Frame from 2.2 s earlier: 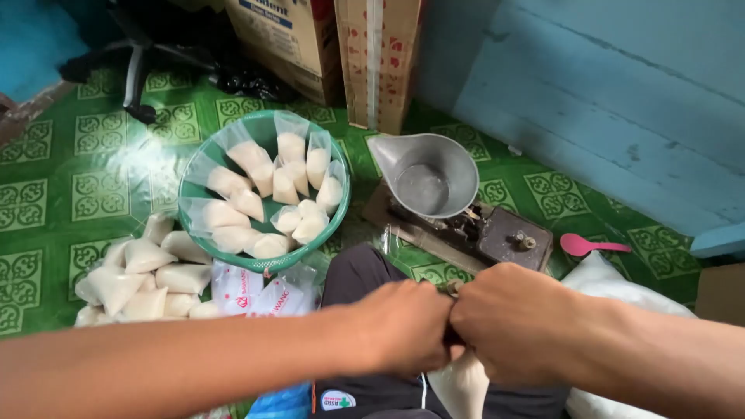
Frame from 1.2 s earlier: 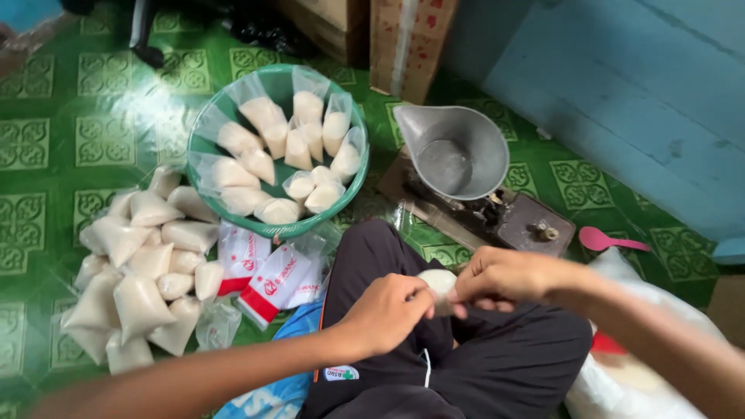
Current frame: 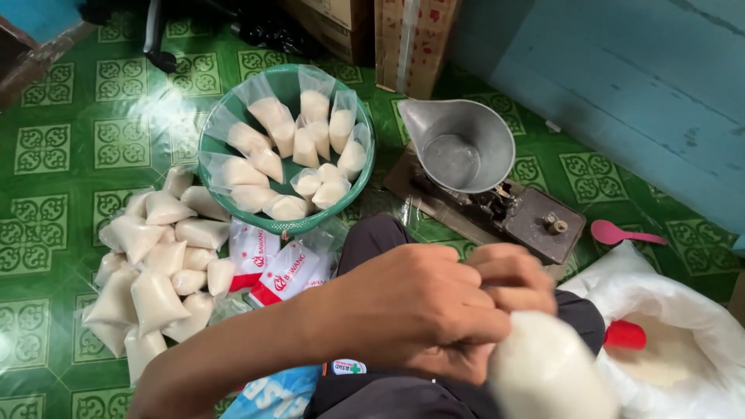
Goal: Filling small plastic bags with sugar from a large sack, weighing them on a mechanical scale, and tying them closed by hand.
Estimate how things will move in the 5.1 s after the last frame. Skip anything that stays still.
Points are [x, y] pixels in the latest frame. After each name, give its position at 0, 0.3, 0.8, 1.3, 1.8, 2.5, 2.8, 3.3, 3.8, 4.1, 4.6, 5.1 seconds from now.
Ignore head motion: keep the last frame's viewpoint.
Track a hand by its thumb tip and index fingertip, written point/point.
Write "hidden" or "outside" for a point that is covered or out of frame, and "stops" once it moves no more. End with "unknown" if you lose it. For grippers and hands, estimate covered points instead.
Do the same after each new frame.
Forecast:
small plastic bag of sugar: [547, 370] [433, 254] [394, 244] [386, 241] [388, 244] [391, 245] [386, 244] [389, 242] [388, 235] [388, 233] [387, 230] [385, 238]
left hand: [490, 340]/[458, 334] [428, 266]/[409, 271] [386, 241]/[381, 257] [377, 229]/[389, 238] [385, 236]/[389, 232] [393, 244]/[387, 236] [389, 241]/[380, 238] [389, 239]/[378, 232] [388, 238]/[385, 243] [390, 231]/[395, 222] [392, 234]/[389, 233] [379, 230]/[374, 239]
right hand: [465, 317]/[478, 298] [456, 260]/[464, 259] [410, 235]/[413, 255] [401, 235]/[391, 242] [398, 240]/[393, 233] [395, 238]/[394, 232] [387, 245]/[387, 232] [398, 226]/[391, 231] [394, 241]/[392, 240] [391, 232]/[396, 238] [395, 229]/[396, 232] [400, 229]/[397, 234]

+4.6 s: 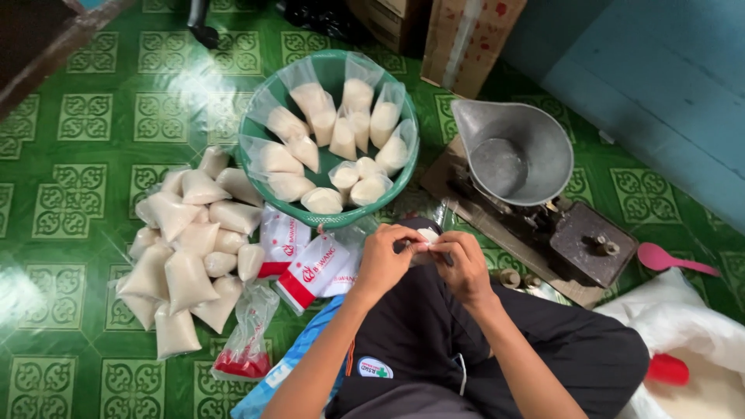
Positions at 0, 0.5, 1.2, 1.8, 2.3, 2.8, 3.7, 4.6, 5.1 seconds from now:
left hand: [428, 245]/[424, 245] [414, 240]/[408, 249] [425, 255]/[410, 249] [423, 246]/[417, 267] [423, 246]/[414, 263] [426, 240]/[413, 252] [428, 238]/[421, 225] [422, 239]/[413, 228] [422, 238]/[417, 236]
right hand: [432, 242]/[434, 245] [437, 242]/[434, 247] [429, 250]/[432, 246] [445, 231]/[442, 240] [448, 237]/[444, 245] [428, 230]/[435, 245] [422, 247]/[426, 237] [438, 232]/[428, 240] [427, 247]/[429, 244]

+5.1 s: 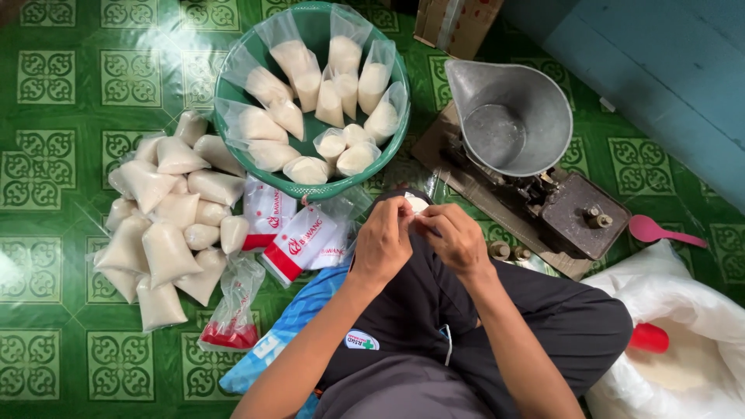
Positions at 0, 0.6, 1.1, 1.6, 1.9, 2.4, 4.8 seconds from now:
small plastic bag of sugar: [416, 209] [416, 210] [417, 215] [416, 214] [417, 216] [424, 218] [191, 211]
left hand: [415, 212]/[410, 210] [412, 217]/[410, 220] [410, 203]/[400, 206] [411, 209]/[404, 206] [413, 201]/[401, 207] [329, 245]/[316, 242] unknown
right hand: [420, 221]/[422, 218] [416, 217]/[420, 217] [421, 214]/[425, 216] [424, 216]/[424, 219] [423, 216]/[423, 221] [453, 215]/[428, 207] [272, 118]/[270, 88]

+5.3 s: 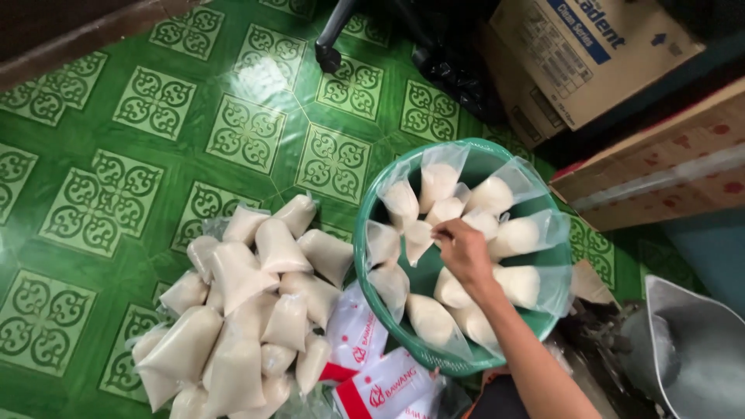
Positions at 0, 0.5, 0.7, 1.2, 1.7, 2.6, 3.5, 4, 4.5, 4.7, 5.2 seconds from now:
small plastic bag of sugar: [418, 240] [539, 321] outside outside outside outside outside outside outside outside outside
right hand: [435, 236]/[432, 235] [615, 361]/[623, 354] outside outside outside outside outside outside outside outside outside

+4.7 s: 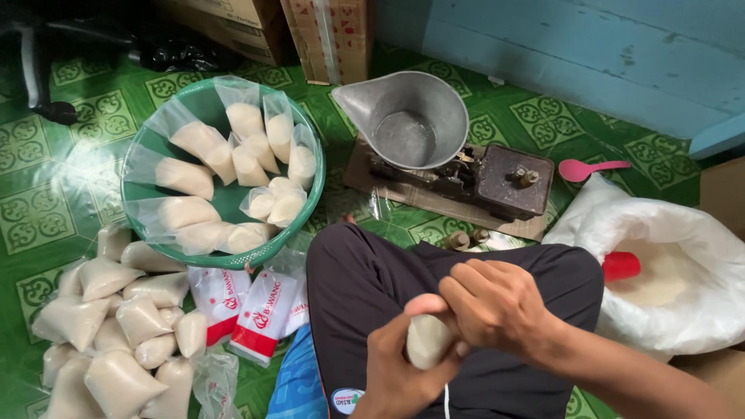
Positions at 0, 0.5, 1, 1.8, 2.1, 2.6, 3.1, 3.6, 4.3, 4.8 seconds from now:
small plastic bag of sugar: [428, 338] [455, 381] [420, 306] [438, 291] [417, 308] [392, 309] [398, 316] [389, 346] [380, 353] [340, 289]
left hand: [462, 350]/[450, 323] [485, 401]/[467, 360] [438, 321]/[420, 290] [440, 349]/[414, 265] [434, 346]/[418, 291] [420, 335]/[408, 290] [419, 324]/[409, 300] [423, 352]/[412, 334] [403, 367]/[396, 339] [368, 293]/[344, 273]
right hand: [429, 287]/[456, 302] [457, 330]/[522, 334] [514, 278]/[457, 251] [441, 248]/[418, 233] [412, 250]/[393, 239] [421, 295]/[423, 287] [436, 290]/[416, 254] [378, 300]/[412, 311] [377, 313]/[409, 312] [349, 269]/[348, 272]

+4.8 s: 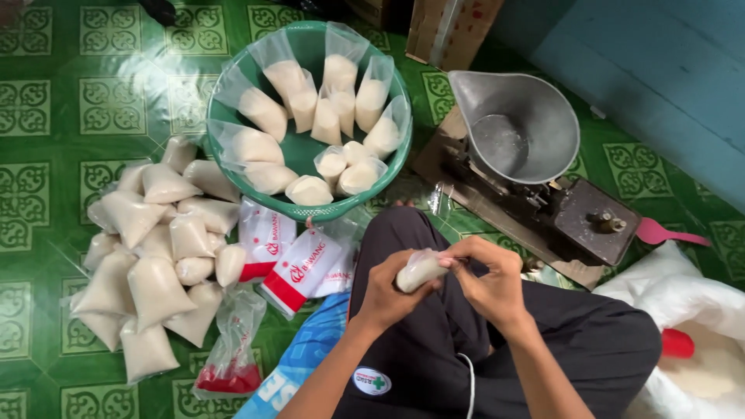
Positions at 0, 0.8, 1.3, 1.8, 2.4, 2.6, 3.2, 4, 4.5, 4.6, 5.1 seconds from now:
small plastic bag of sugar: [420, 271] [417, 259] [432, 250] [438, 246] [436, 246] [439, 250] [432, 246] [426, 254] [422, 259] [425, 263] [435, 276]
left hand: [444, 284]/[424, 256] [406, 251]/[406, 249] [433, 269]/[433, 218] [416, 251]/[408, 239] [440, 269]/[411, 222] [425, 269]/[421, 217] [392, 262]/[399, 249] [406, 252]/[403, 248] [402, 243]/[401, 248] [402, 246]/[399, 257] [408, 265]/[403, 274]
right hand: [439, 256]/[439, 259] [438, 248]/[438, 246] [447, 245]/[448, 240] [443, 238]/[444, 237] [453, 246]/[454, 244] [452, 242]/[450, 244] [453, 247]/[454, 242] [433, 248]/[435, 233] [441, 266]/[448, 252] [443, 267]/[449, 248] [457, 276]/[459, 268]

